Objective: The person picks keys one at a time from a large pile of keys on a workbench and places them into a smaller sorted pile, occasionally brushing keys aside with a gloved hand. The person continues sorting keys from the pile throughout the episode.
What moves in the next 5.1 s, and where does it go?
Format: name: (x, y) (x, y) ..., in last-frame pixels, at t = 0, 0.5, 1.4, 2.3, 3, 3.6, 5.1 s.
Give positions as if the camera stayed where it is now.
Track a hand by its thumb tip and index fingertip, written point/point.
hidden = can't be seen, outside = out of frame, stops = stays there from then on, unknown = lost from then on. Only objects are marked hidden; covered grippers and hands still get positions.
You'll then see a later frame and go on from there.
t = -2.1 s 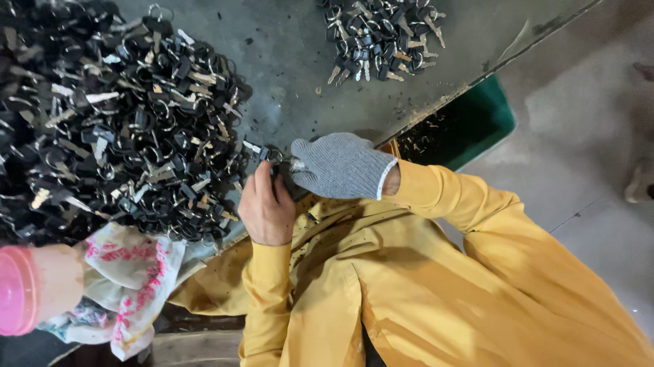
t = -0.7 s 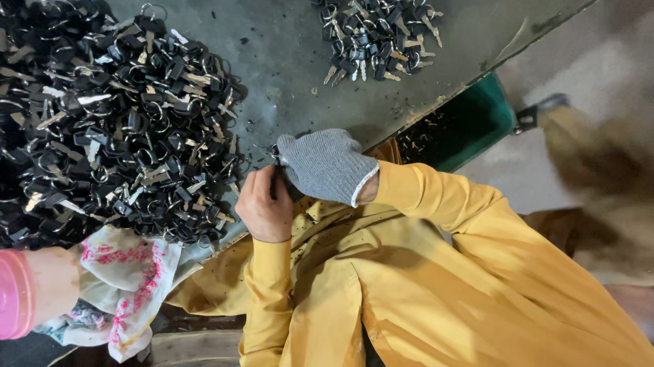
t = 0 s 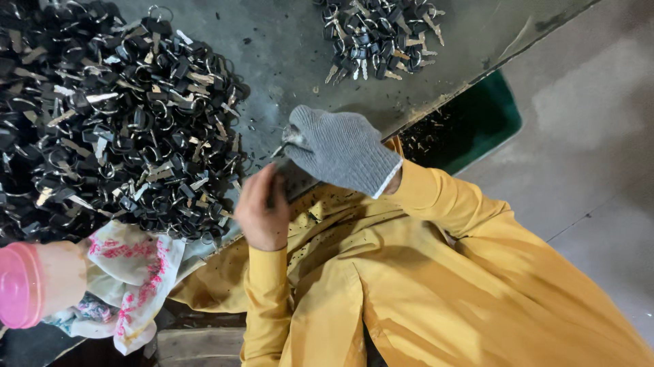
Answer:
pair of black-headed keys on a ring: (282, 146) (298, 81) stops
pair of black-headed keys on a ring: hidden (260, 151) (255, 147) (258, 152) (254, 171) (252, 162) (253, 149)
small trimming blade with wrapped handle: (292, 137) (273, 162) hidden hidden (272, 180) (272, 167) hidden
left hand: (276, 178)/(270, 166) (257, 163)/(245, 153) (251, 167)/(245, 161) (256, 170)/(252, 164) (262, 185)/(245, 164) (257, 174)/(247, 151) (253, 169)/(241, 151)
right hand: (293, 157)/(309, 140) (273, 176)/(286, 159) (264, 177)/(273, 162) (265, 171)/(271, 153) (268, 189)/(271, 171) (275, 184)/(285, 171) (270, 174)/(275, 157)

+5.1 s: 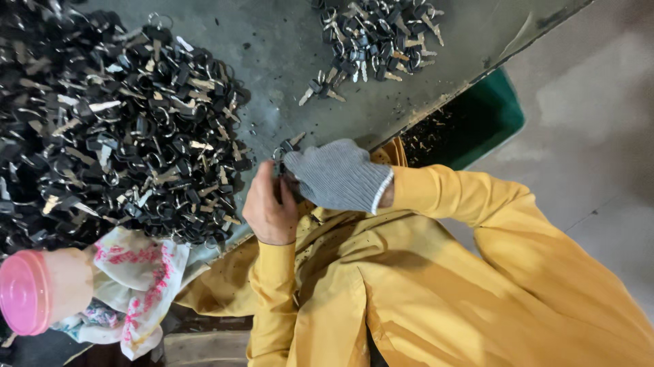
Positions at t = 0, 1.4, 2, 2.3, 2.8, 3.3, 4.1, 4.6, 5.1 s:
pair of black-headed keys on a ring: (281, 158) (286, 160) (290, 154) (305, 135) (328, 68) stops
small trimming blade with wrapped handle: hidden (309, 162) (324, 152) (321, 162) (320, 152) (312, 168) (314, 174) (316, 179) (311, 158)
left hand: (280, 178)/(268, 160) (292, 172)/(285, 163) (302, 174)/(295, 161) (275, 175)/(273, 151) (301, 163)/(295, 166) (295, 176)/(287, 168) (290, 178)/(285, 159) (296, 182)/(288, 158) (298, 171)/(294, 162)
right hand: (297, 182)/(302, 165) (306, 177)/(313, 157) (319, 163)/(328, 146) (319, 177)/(315, 150) (314, 173)/(310, 137) (312, 184)/(311, 160) (308, 186)/(311, 168) (311, 194)/(305, 168) (310, 169)/(312, 145)

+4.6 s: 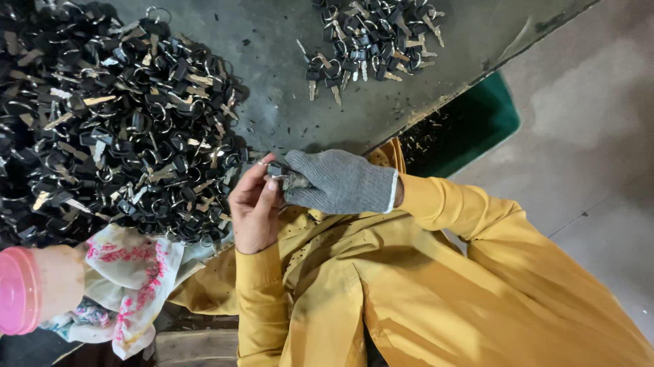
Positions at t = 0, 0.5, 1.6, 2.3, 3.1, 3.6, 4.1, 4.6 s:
pair of black-headed keys on a ring: (275, 169) (273, 154) (276, 149) (273, 150) (267, 145) (271, 144) (272, 158) (275, 145)
small trimming blade with wrapped handle: (293, 180) (290, 158) hidden hidden hidden hidden (289, 170) (293, 157)
left hand: (275, 183)/(267, 158) (278, 171)/(274, 162) (274, 167)/(265, 159) (268, 168)/(264, 157) (265, 169)/(260, 157) (268, 167)/(265, 151) (278, 168)/(267, 144) (276, 165)/(270, 153)
right hand: (287, 195)/(282, 169) (288, 169)/(291, 146) (289, 184)/(294, 163) (282, 188)/(289, 170) (279, 173)/(286, 154) (283, 177)/(288, 156) (287, 176)/(292, 158) (293, 163)/(301, 146)

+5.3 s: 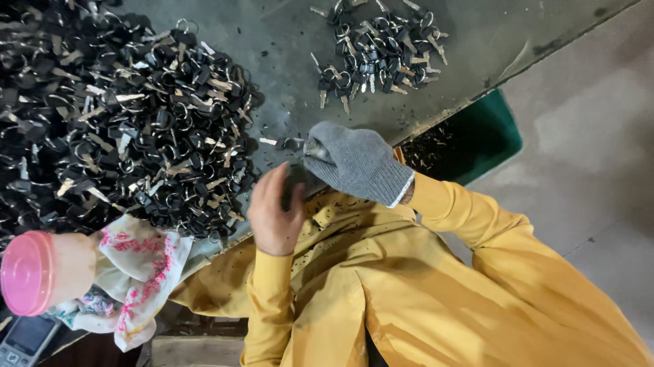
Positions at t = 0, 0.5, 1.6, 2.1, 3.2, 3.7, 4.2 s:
pair of black-headed keys on a ring: (292, 145) (312, 99) stops
small trimming blade with wrapped handle: (315, 150) (303, 166) hidden (298, 169) (302, 166) (297, 164) (304, 162)
left hand: (297, 187)/(283, 166) (285, 172)/(276, 155) (282, 173)/(278, 168) (284, 177)/(272, 163) (277, 170)/(269, 159) (280, 176)/(273, 168) (290, 182)/(281, 175)
right hand: (308, 162)/(317, 145) (306, 173)/(309, 156) (295, 179)/(302, 162) (300, 176)/(307, 161) (299, 182)/(307, 165) (297, 183)/(303, 173) (303, 173)/(316, 156)

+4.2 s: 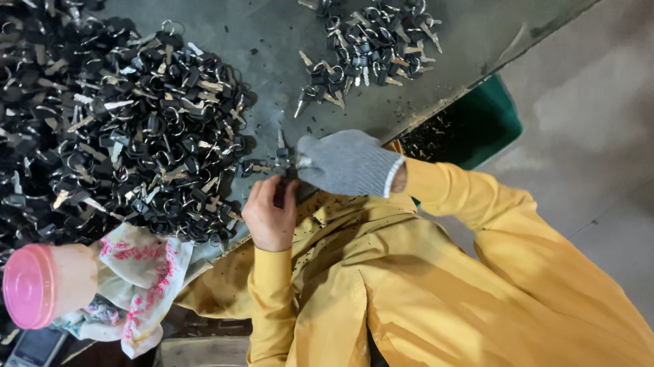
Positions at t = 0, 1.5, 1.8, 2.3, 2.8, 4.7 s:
pair of black-headed keys on a ring: (284, 161) (294, 165) (296, 172) (293, 195) (353, 150) hidden
small trimming blade with wrapped handle: (304, 162) hidden hidden (314, 204) (335, 210) hidden
left hand: (290, 182)/(281, 176) (293, 178)/(288, 162) (297, 185)/(292, 159) (294, 200)/(280, 177) (271, 177)/(266, 160) outside
right hand: (303, 173)/(315, 155) (304, 197)/(310, 179) (308, 202)/(313, 183) (309, 213)/(318, 195) (326, 204)/(329, 186) outside

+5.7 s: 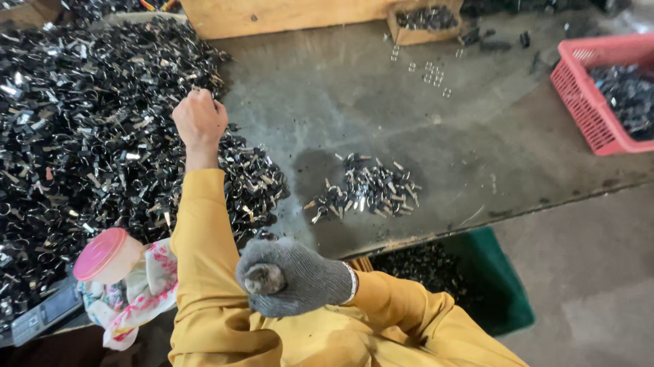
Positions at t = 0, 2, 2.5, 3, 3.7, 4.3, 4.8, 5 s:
pair of black-headed keys on a ring: hidden hidden hidden (240, 237) (273, 247) (282, 235) stops
small trimming blade with wrapped handle: (263, 277) hidden (266, 236) (334, 188) (283, 239) hidden hidden hidden
small heap of black-headed keys: (373, 189) (373, 189) (373, 189) (379, 174) (363, 184) stops
left hand: (223, 81)/(212, 84) outside/(234, 359) (188, 285)/(175, 276) (239, 246)/(236, 232) (270, 252)/(269, 244) stops

